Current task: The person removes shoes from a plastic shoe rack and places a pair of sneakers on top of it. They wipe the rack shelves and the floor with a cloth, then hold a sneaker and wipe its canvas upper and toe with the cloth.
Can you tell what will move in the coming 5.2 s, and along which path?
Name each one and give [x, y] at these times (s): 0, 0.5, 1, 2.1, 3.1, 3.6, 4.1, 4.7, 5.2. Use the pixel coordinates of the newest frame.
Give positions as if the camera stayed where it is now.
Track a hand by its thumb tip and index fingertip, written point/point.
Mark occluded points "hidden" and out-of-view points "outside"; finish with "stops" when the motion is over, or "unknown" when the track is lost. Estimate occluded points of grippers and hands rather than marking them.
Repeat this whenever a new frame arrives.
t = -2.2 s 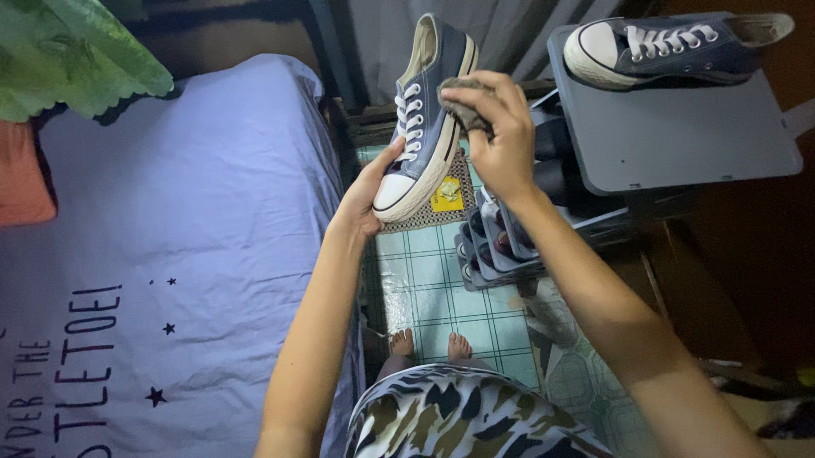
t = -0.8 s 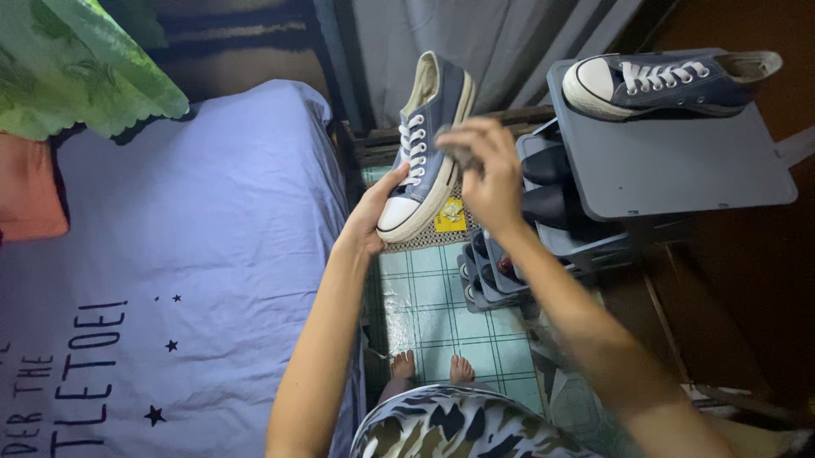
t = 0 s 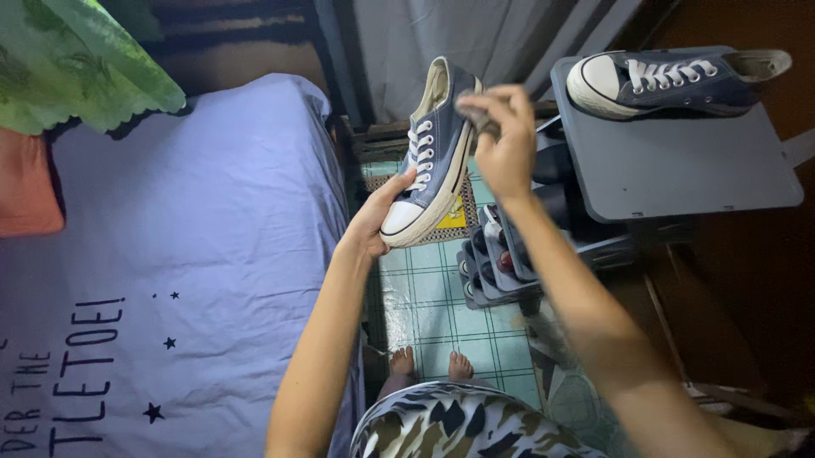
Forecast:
blue canvas sneaker with white toe cap: [432, 153] [424, 145] [430, 153] [439, 146] [424, 138] [438, 155] [423, 142] [436, 153] [428, 144]
gray-brown cleaning cloth: [478, 116] [451, 180] [470, 125] [493, 85] [443, 185] [487, 102] [438, 210] [476, 113] [460, 158]
left hand: [411, 171]/[432, 179] [404, 162]/[425, 172] [411, 170]/[429, 175] [416, 164]/[435, 168] [406, 157]/[427, 169] [416, 172]/[429, 172] [405, 158]/[427, 169] [416, 170]/[428, 169] [409, 163]/[422, 160]
right hand: [492, 130]/[463, 103] [468, 191]/[437, 167] [483, 138]/[455, 112] [507, 96]/[480, 71] [459, 200]/[429, 177] [497, 115]/[469, 89] [450, 221]/[421, 199] [485, 122]/[460, 102] [471, 179]/[441, 155]

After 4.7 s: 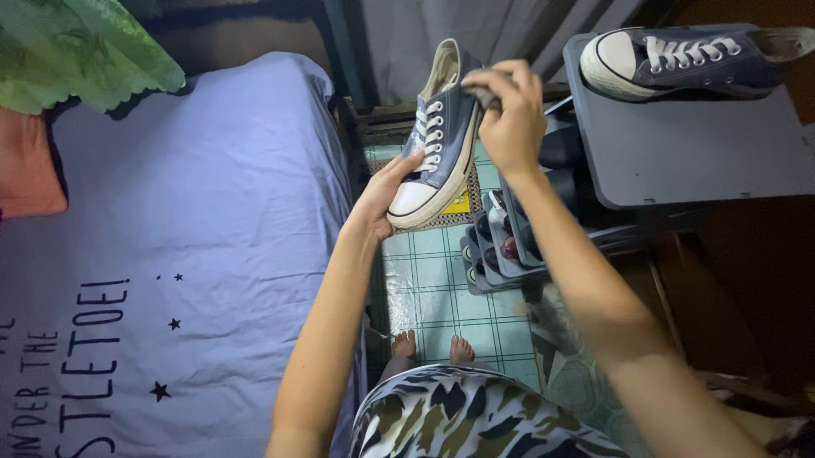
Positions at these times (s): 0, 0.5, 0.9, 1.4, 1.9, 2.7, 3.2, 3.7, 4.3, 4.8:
blue canvas sneaker with white toe cap: [441, 135] [433, 126] [431, 121] [428, 118] [432, 112] [436, 109] [448, 130] [438, 117] [440, 126] [431, 88]
gray-brown cleaning cloth: [484, 93] [466, 141] [467, 122] [469, 82] [472, 98] [474, 108] [501, 91] [479, 116] [521, 99] [522, 128]
left hand: [420, 153]/[432, 152] [412, 145]/[426, 142] [412, 140]/[426, 136] [409, 138]/[423, 135] [414, 131]/[427, 126] [416, 129]/[430, 127] [427, 147]/[439, 142] [421, 139]/[429, 132] [390, 168]/[424, 126] [364, 90]/[389, 84]
right hand: [493, 102]/[467, 81] [477, 163]/[446, 137] [484, 140]/[452, 116] [480, 99]/[452, 73] [481, 110]/[455, 90] [488, 129]/[456, 102] [506, 111]/[484, 81] [479, 130]/[466, 105] [503, 75]/[504, 76] [500, 114]/[535, 89]

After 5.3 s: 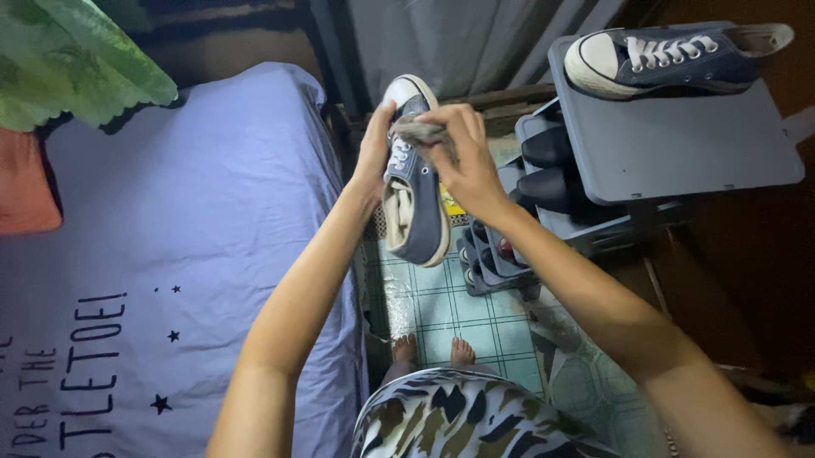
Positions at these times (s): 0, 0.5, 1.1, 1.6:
blue canvas sneaker with white toe cap: [414, 172] [385, 203] [379, 224] [379, 233]
gray-brown cleaning cloth: [419, 134] [427, 88] [395, 200] [420, 162]
left hand: [388, 103]/[411, 112] [385, 126]/[403, 123] [373, 158]/[403, 178] [378, 160]/[402, 176]
right hand: [436, 146]/[428, 112] [411, 91]/[412, 71] [392, 217]/[379, 189] [407, 174]/[404, 146]

